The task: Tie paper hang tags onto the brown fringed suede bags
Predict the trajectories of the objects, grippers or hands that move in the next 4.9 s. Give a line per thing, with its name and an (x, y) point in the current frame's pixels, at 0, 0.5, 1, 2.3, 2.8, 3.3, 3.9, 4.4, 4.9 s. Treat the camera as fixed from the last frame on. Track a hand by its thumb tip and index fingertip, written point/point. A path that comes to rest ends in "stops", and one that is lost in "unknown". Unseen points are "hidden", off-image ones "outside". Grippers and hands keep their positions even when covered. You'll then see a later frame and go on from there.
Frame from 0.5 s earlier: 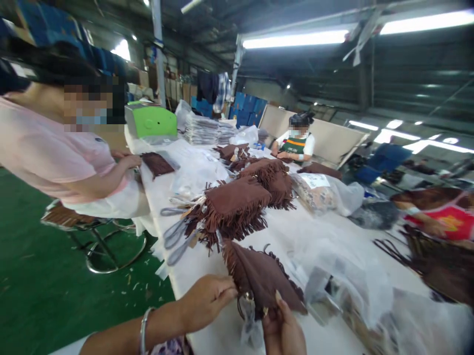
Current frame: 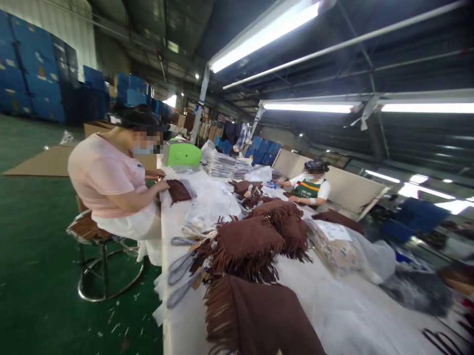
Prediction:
brown fringed suede bag: outside outside outside (263, 345) stops

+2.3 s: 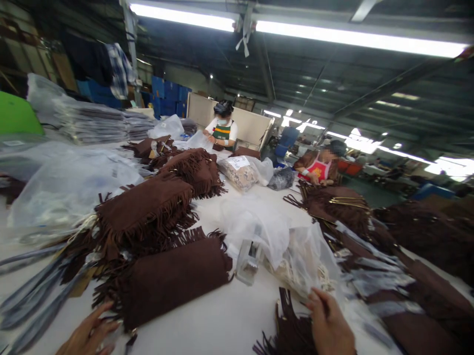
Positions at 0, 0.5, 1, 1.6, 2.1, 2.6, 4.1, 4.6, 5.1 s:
brown paper hang tag: hidden hidden (354, 284) (233, 290) hidden hidden hidden hidden hidden
right hand: (313, 294)/(311, 289) (318, 273)/(318, 270) (347, 298)/(343, 290) (221, 310)/(225, 299) unknown

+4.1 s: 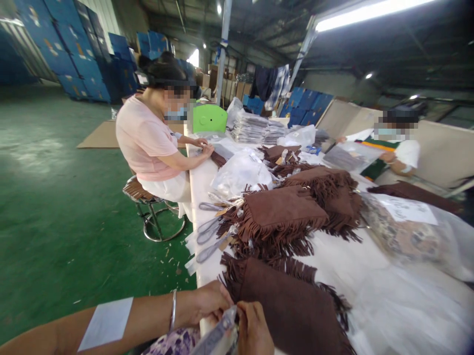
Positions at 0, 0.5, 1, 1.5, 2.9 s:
left hand: (233, 313)/(234, 312) (227, 307)/(229, 311) (225, 290)/(230, 294) (233, 289)/(235, 291) (230, 313)/(240, 314)
right hand: (244, 308)/(236, 308) (248, 319)/(241, 311) (240, 299)/(232, 300) (244, 299)/(236, 298) outside/(256, 341)

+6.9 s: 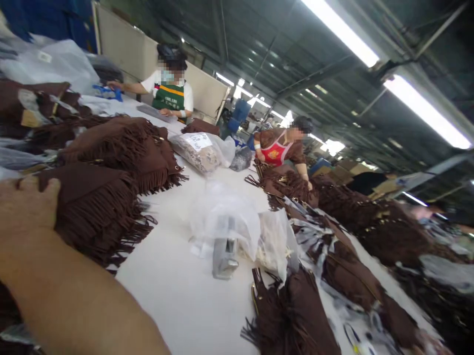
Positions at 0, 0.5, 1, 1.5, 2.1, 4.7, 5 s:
brown fringed suede bag: (293, 318) (298, 344) (293, 344) outside outside (125, 324) (125, 324)
brown paper hang tag: hidden hidden hidden hidden hidden (310, 244) (306, 273)

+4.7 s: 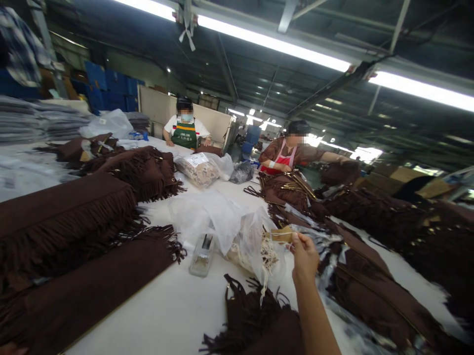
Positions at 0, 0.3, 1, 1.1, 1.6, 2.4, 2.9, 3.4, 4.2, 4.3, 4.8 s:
brown paper hang tag: (281, 236) (269, 262) (204, 276) (189, 271) (161, 299) outside outside outside outside outside hidden
brown paper hang tag: hidden hidden hidden hidden hidden (179, 306) (211, 291) (206, 304) (206, 304) (206, 304) hidden
right hand: (293, 233)/(293, 233) (280, 255)/(280, 252) (227, 290)/(223, 277) (235, 296)/(228, 284) (161, 306)/(166, 297) (178, 316)/(188, 310) (207, 298)/(215, 297) outside/(127, 338) outside outside outside

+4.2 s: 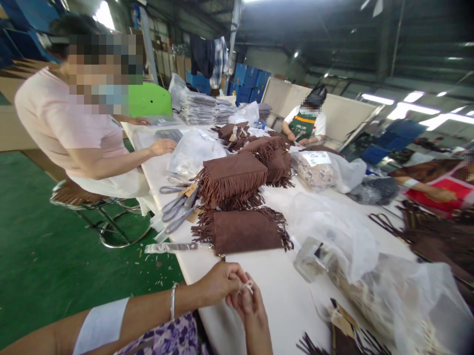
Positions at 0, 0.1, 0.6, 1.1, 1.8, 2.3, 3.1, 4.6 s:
brown paper hang tag: (238, 299) (222, 321) hidden hidden hidden hidden hidden hidden
left hand: (244, 287)/(246, 285) (243, 281)/(247, 280) (222, 291)/(229, 286) (207, 251)/(208, 248) (197, 263)/(206, 257) (206, 244)/(207, 254) (210, 250)/(211, 253) (203, 255)/(207, 257)
right hand: (249, 291)/(246, 277) (237, 296)/(236, 282) (239, 299)/(241, 282) (225, 270)/(222, 272) (219, 256)/(217, 257) (217, 253)/(212, 257) (216, 249)/(211, 253) (217, 249)/(216, 253)

